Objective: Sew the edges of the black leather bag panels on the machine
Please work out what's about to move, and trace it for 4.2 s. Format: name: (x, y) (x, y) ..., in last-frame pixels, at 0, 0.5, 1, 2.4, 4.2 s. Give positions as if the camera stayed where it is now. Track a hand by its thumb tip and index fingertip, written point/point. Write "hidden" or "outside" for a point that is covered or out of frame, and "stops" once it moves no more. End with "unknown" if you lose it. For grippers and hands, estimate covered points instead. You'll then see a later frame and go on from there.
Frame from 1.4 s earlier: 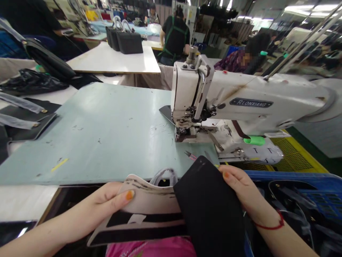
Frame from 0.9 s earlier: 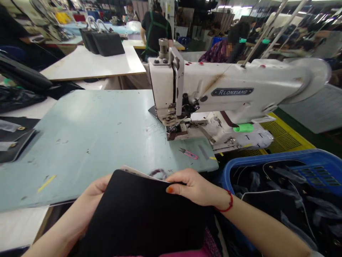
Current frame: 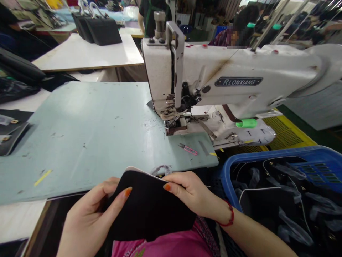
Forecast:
black leather panel with wrapped handle: (149, 200) (147, 201) (143, 201) (140, 194) (60, 174)
plain black leather panel: (151, 207) (147, 204) (143, 203) (140, 197) (63, 182)
left hand: (129, 191)/(126, 191) (133, 193)/(132, 199) (133, 189)/(135, 194) (134, 195)/(135, 203) (16, 211)/(33, 189)
right hand: (164, 185)/(155, 188) (156, 185)/(150, 192) (154, 183)/(150, 192) (139, 183)/(131, 186) (162, 163)/(160, 151)

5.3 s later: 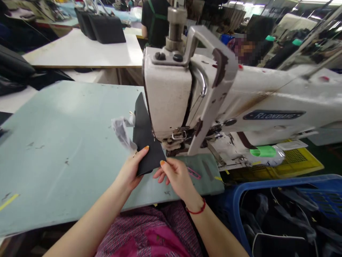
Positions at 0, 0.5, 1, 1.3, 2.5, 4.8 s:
black leather panel with wrapped handle: (145, 139) (151, 150) (152, 151) (152, 148) (147, 144) (124, 167)
pink thread snips: (193, 173) (193, 173) (193, 173) (193, 173) (193, 173) (181, 172)
left hand: (150, 149)/(152, 148) (155, 140)/(156, 139) unknown
right hand: (161, 161)/(159, 172) (165, 151)/(158, 162) (164, 151)/(159, 161) (163, 152)/(159, 164) (161, 148)/(153, 161) (179, 176)/(177, 174)

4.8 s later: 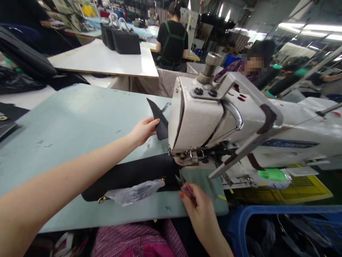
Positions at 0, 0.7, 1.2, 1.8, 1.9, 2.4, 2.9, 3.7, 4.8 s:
black leather panel with wrapped handle: (134, 178) (134, 178) (135, 178) (131, 180) (131, 180) (135, 170) (136, 175) (139, 179) (138, 173)
pink thread snips: (186, 188) (191, 194) (200, 182) stops
right hand: (183, 192)/(182, 190) (189, 196)/(185, 197) (174, 175)/(170, 180) (174, 174)/(177, 187) (174, 173)/(178, 187) (173, 169)/(179, 185) (174, 188)/(171, 197) (174, 187)/(168, 200) (174, 181)/(172, 197)

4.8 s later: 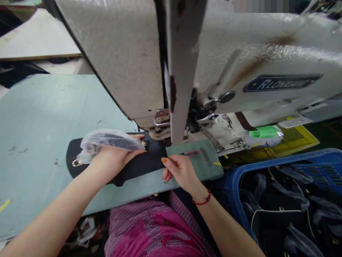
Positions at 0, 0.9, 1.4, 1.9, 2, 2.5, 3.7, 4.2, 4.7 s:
black leather panel with wrapped handle: (118, 157) (124, 151) (125, 150) (124, 149) (123, 150) (124, 151) (126, 165) (127, 174) (138, 191)
right hand: (162, 158)/(165, 172) (158, 140)/(160, 154) (158, 140)/(161, 155) (160, 144)/(160, 154) (159, 144)/(160, 155) (167, 157)/(163, 165) (165, 172)/(163, 181) (170, 153)/(162, 156) (155, 146)/(163, 160)

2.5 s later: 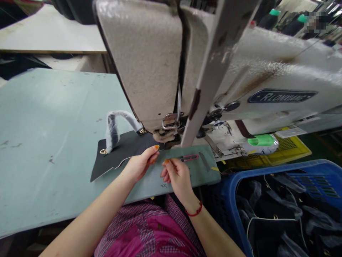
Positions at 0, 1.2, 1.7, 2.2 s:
black leather panel with wrapped handle: (124, 152) (125, 166) (127, 175) (136, 193)
left hand: (159, 146)/(151, 160) (158, 139)/(157, 151) (154, 158)/(158, 166) unknown
right hand: (166, 160)/(162, 168) (163, 174)/(160, 184) (170, 156)/(162, 159) (156, 148)/(162, 163)

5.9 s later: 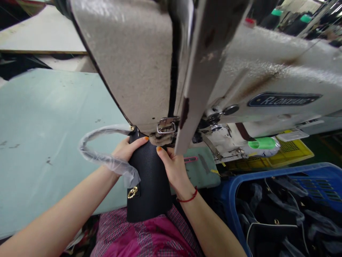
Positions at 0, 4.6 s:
black leather panel with wrapped handle: (147, 175) (144, 162)
right hand: (158, 148)/(163, 161) (154, 154)/(158, 167)

